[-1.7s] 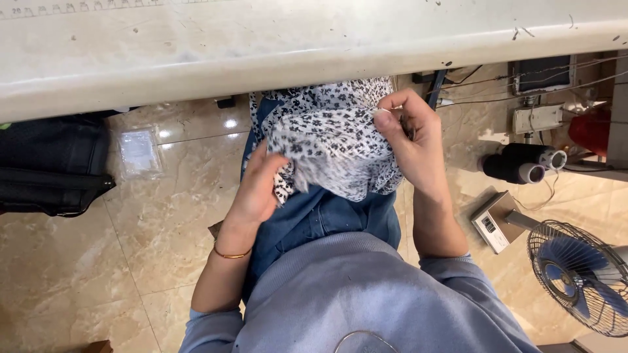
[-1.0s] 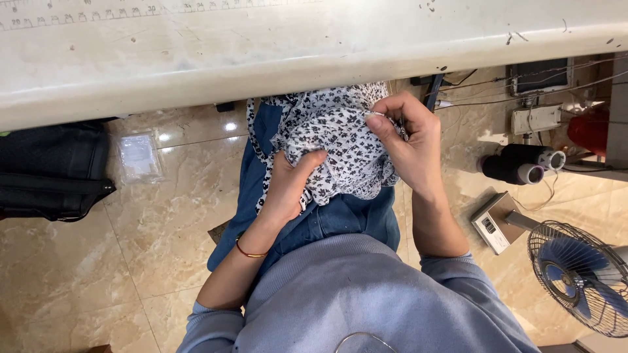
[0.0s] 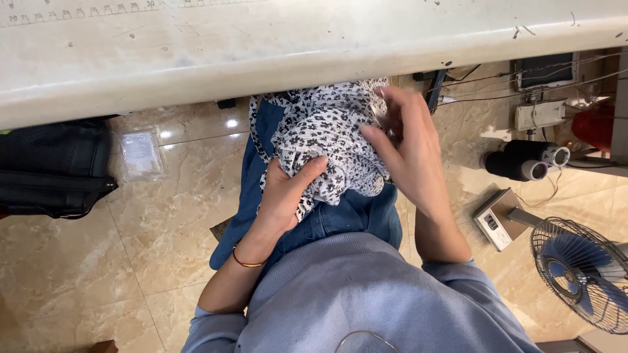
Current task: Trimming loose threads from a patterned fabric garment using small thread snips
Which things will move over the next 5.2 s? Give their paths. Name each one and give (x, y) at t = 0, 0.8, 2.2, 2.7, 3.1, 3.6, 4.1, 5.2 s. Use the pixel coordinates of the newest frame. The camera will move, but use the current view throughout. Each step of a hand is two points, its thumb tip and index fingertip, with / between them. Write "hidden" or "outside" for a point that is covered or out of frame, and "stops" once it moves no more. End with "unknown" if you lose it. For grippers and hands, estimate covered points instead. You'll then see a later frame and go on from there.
black-and-white floral garment: (329, 140) (331, 140) (338, 130) (337, 132) (336, 132) (339, 136) (336, 135) (335, 133)
metal thread snips: (391, 123) hidden (358, 151) (357, 143) (381, 163) (459, 132) (389, 166) (367, 168)
left hand: (321, 161)/(317, 138) (329, 156)/(329, 137) (342, 146)/(339, 143) (340, 148)/(337, 143) (342, 153)/(341, 148) (327, 145)/(323, 130) (327, 148)/(340, 152) (333, 140)/(337, 165)
right hand: (363, 125)/(380, 95) (386, 161)/(386, 122) (345, 152)/(348, 151) (358, 145)/(350, 153) (345, 144)/(348, 141) (453, 107)/(431, 112) (350, 146)/(352, 148) (359, 172)/(345, 143)

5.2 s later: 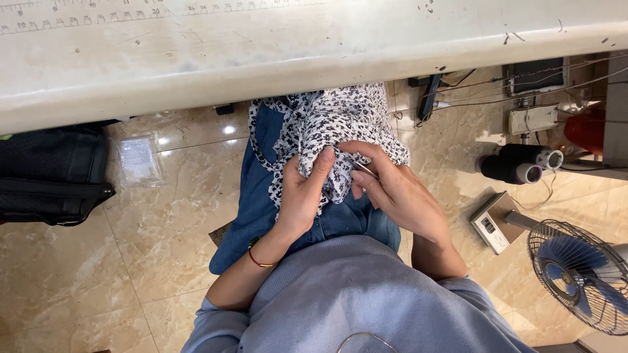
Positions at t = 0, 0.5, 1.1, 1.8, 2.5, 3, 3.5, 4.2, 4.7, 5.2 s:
black-and-white floral garment: (334, 135) (334, 136) (335, 135) (331, 143) (340, 152) (329, 137) stops
metal thread snips: (365, 170) (367, 164) (392, 170) (467, 127) (577, 132) (395, 148) (400, 147) (407, 132) (400, 141) (394, 151)
left hand: (332, 143)/(336, 167) (352, 164)/(347, 174) (340, 163)/(347, 160) (315, 167)/(293, 155) (316, 170)/(295, 147) (320, 148)/(295, 131) (328, 148)/(323, 129) (335, 147)/(337, 130) (330, 141)/(333, 134) (327, 141)/(331, 135)
right hand: (357, 174)/(344, 146) (365, 163)/(353, 153) (349, 156)/(354, 150) (477, 101)/(466, 104) (578, 105)/(559, 119) (364, 141)/(357, 122) (366, 133)/(369, 139) (394, 116)/(392, 129) (378, 142)/(377, 156) (370, 143)/(363, 143)

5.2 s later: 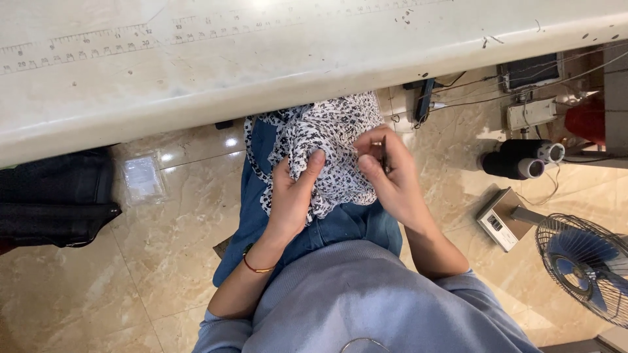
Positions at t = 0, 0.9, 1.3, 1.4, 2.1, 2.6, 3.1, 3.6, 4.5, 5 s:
black-and-white floral garment: (324, 152) (326, 156) (330, 155) (329, 157) (315, 150) (288, 166) (315, 159) (322, 160) (313, 154) (313, 160)
metal thread snips: (383, 159) (394, 139) (462, 118) (479, 117) (358, 153) (326, 181) (348, 145) (412, 144) (341, 185) (369, 147)
left hand: (318, 153)/(322, 146) (325, 157)/(319, 150) (310, 149)/(275, 160) (306, 147)/(279, 156) (328, 155)/(303, 135) (306, 149)/(267, 143) (305, 152)/(264, 160) (302, 153)/(280, 149) (313, 158)/(309, 147) (302, 163)/(284, 156)
right hand: (358, 153)/(352, 153) (369, 120)/(367, 137) (485, 81)/(474, 102) (505, 81)/(486, 103) (325, 148)/(326, 149) (289, 193)/(291, 189) (334, 126)/(328, 136) (387, 117)/(401, 146) (322, 154)/(321, 156) (348, 130)/(331, 122)

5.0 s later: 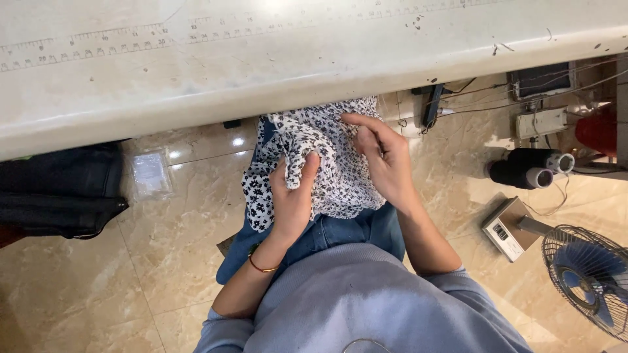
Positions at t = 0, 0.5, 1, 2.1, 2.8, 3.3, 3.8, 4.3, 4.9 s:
metal thread snips: (379, 147) (369, 154) (361, 164) (545, 120) (357, 153) (348, 166) (368, 144) (496, 120) (356, 151)
left hand: (311, 161)/(293, 154) (333, 159)/(288, 154) (316, 148)/(278, 165) (306, 150)/(302, 146) (320, 157)/(304, 177) (323, 139)/(278, 134) (304, 151)/(291, 169) (289, 141)/(272, 186) (324, 143)/(315, 151)
right hand: (359, 130)/(342, 121) (333, 144)/(336, 143) (326, 156)/(331, 138) (581, 100)/(561, 99) (326, 145)/(332, 138) (321, 152)/(327, 156) (336, 132)/(338, 137) (515, 95)/(499, 101) (320, 152)/(329, 125)

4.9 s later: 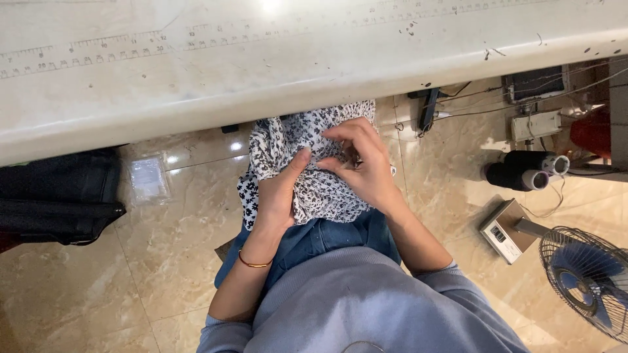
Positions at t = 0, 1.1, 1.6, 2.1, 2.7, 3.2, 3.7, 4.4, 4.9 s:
metal thread snips: (351, 155) (509, 119) (389, 153) (383, 145) (339, 154) (356, 157) (346, 168) (339, 162) (353, 162)
left hand: (320, 147)/(311, 155) (315, 171)/(287, 156) (296, 151)/(265, 162) (321, 154)/(267, 150) (311, 162)/(261, 165) (309, 165)/(260, 172) (307, 158)/(260, 172) (310, 161)/(263, 173) (311, 163)/(263, 171)
right hand: (315, 156)/(324, 130) (533, 90)/(524, 98) (376, 138)/(380, 123) (357, 131)/(356, 133) (323, 150)/(316, 140) (331, 137)/(329, 146) (332, 168)/(338, 154) (329, 166)/(327, 178) (342, 159)/(338, 155)

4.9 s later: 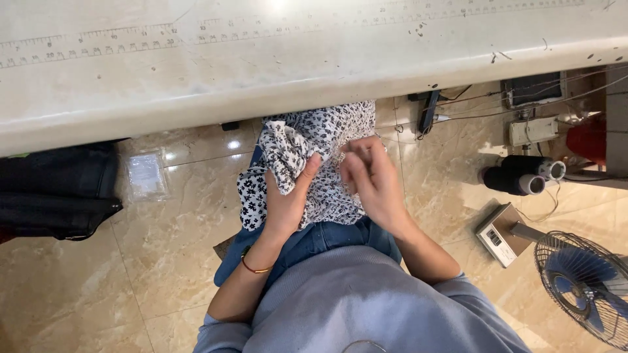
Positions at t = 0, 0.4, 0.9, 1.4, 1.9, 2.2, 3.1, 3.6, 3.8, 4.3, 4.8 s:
metal thread snips: (357, 162) (368, 158) (392, 153) (340, 161) (346, 162) (372, 160) (365, 158) (343, 161) (366, 154) (361, 160) (377, 149)
left hand: (315, 162)/(266, 169) (314, 155)/(268, 170) (319, 156)/(263, 163) (314, 152)/(264, 164) (319, 158)/(269, 166) (316, 156)/(268, 167) (319, 157)/(261, 169) (313, 167)/(258, 177) (314, 168)/(261, 175) (317, 161)/(268, 166) (327, 179)/(284, 165)
right hand: (347, 159)/(342, 155) (329, 154)/(332, 150) (372, 135)/(367, 128) (335, 168)/(334, 174) (343, 165)/(340, 171) (352, 152)/(349, 132) (355, 158)/(357, 134) (342, 169)/(328, 145) (362, 155)/(356, 127) (331, 154)/(332, 151) (360, 137)/(355, 139)

